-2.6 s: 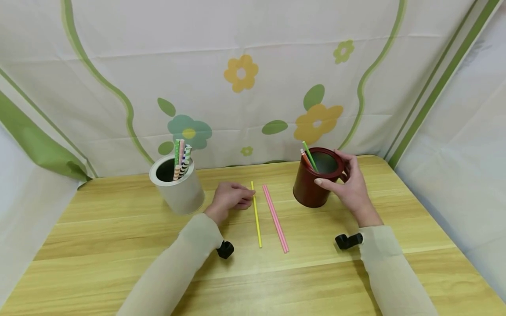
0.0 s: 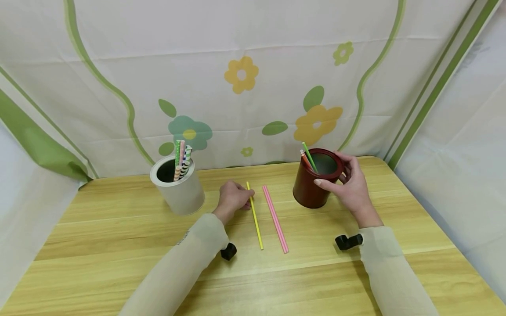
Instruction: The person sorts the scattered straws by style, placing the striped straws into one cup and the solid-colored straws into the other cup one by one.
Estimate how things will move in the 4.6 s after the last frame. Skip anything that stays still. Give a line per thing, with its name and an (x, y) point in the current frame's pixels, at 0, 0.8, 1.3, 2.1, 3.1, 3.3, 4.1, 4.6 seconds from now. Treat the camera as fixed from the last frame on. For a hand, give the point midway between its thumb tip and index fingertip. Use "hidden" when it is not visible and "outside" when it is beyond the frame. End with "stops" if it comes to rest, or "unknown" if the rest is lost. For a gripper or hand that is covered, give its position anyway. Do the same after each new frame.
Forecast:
yellow straw: (255, 216) (254, 213) (250, 208) (249, 188) (263, 154) (266, 150) (280, 141) (289, 144)
left hand: (251, 197) (248, 192) (244, 188) (238, 170) (251, 140) (253, 135) (268, 128) (280, 132)

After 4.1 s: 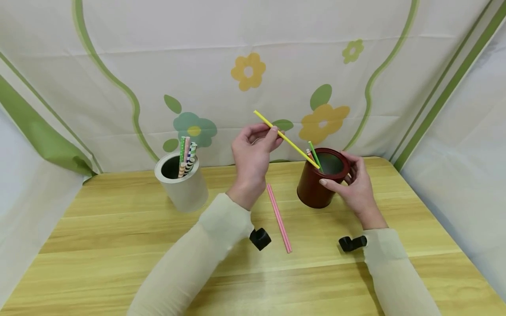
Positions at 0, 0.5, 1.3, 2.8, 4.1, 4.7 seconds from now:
yellow straw: (287, 140) (295, 143) (311, 159) stops
left hand: (275, 126) (286, 130) (312, 158) (316, 160) (300, 160) (276, 197)

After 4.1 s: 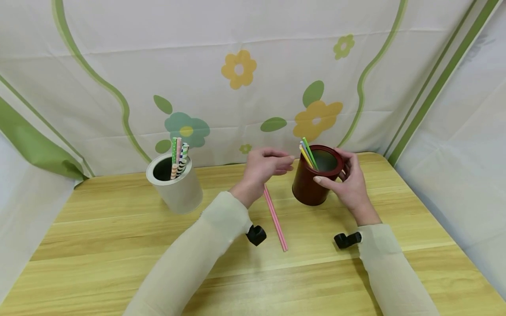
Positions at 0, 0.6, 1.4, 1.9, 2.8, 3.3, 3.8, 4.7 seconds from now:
pink straw: (274, 219) (274, 219) (274, 218) (272, 218) (269, 219) (269, 219) (269, 220) (263, 218)
left hand: (293, 158) (271, 196) (267, 198) (268, 200) (266, 199) (266, 199) (265, 199) (259, 195)

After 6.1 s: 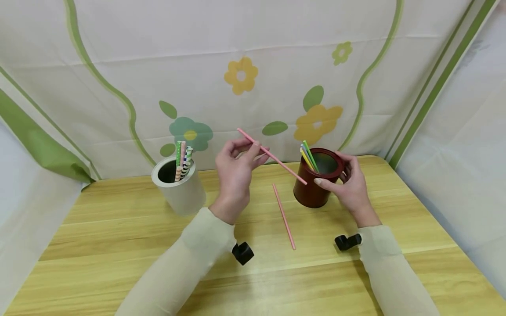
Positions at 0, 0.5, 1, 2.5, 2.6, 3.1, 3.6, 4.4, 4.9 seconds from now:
pink straw: (272, 156) (281, 145) (290, 146) (306, 159) stops
left hand: (257, 141) (266, 131) (279, 134) (306, 159) (306, 159) (307, 160) (306, 163) (276, 191) (277, 197)

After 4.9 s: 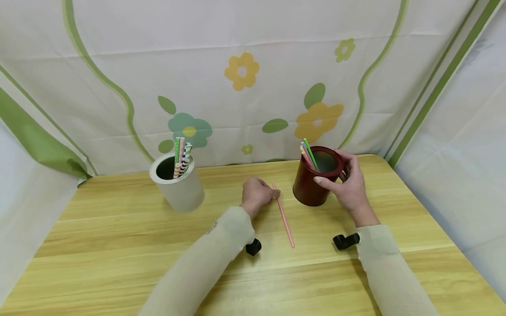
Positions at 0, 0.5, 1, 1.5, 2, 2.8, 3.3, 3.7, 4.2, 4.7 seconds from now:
pink straw: (284, 215) (275, 215) (277, 215) (276, 215) (276, 212) (267, 200) (263, 178) (268, 159) (282, 140) (293, 143)
left hand: (276, 195) (274, 197) (275, 196) (273, 192) (269, 190) (255, 179) (250, 155) (257, 138) (270, 125) (286, 130)

